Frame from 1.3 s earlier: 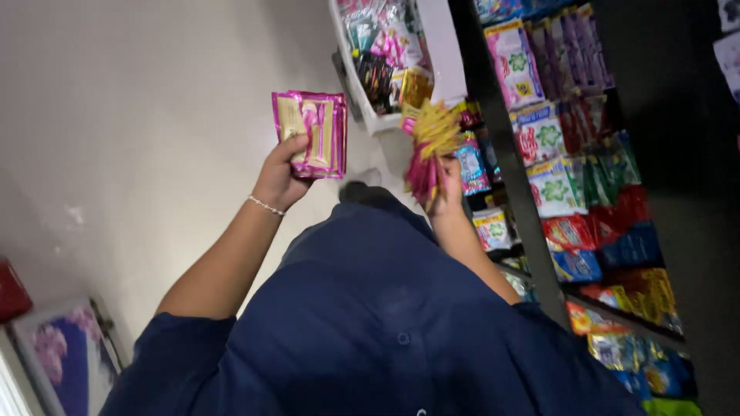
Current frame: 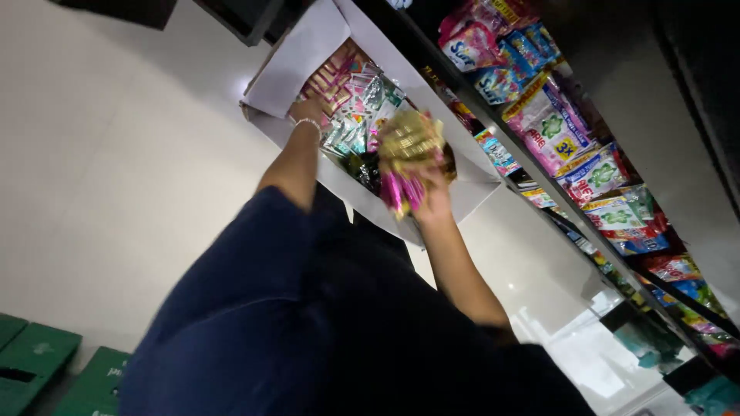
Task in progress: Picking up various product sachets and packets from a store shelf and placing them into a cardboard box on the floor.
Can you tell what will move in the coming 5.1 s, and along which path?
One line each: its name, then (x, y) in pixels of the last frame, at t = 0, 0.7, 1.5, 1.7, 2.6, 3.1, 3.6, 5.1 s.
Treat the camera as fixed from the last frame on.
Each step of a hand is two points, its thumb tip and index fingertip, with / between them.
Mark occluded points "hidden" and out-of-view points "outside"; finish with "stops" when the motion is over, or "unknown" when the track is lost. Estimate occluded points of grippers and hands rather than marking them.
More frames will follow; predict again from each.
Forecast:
bunch of gold and magenta sachets: (408, 159) (330, 89) stops
left hand: (318, 95)/(319, 97) (350, 136)/(354, 137) outside outside outside outside outside outside
right hand: (423, 168)/(396, 156) (385, 169)/(380, 170) outside outside outside outside outside outside

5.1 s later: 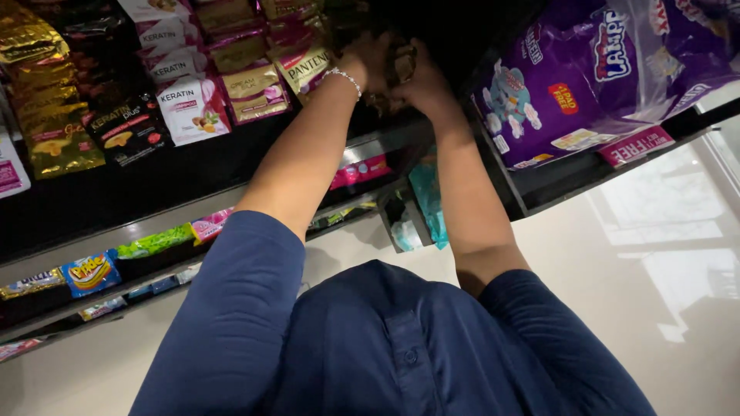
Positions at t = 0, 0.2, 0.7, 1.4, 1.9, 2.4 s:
stack of gold sachets: (399, 65) (399, 64) (380, 62) (166, 363) outside outside
left hand: (391, 100)/(388, 40) (395, 105)/(388, 38) (362, 100)/(389, 65) (190, 389)/(135, 366) outside outside
right hand: (393, 94)/(416, 36) (393, 96)/(412, 37) (365, 103)/(382, 29) (201, 356)/(184, 333) outside outside

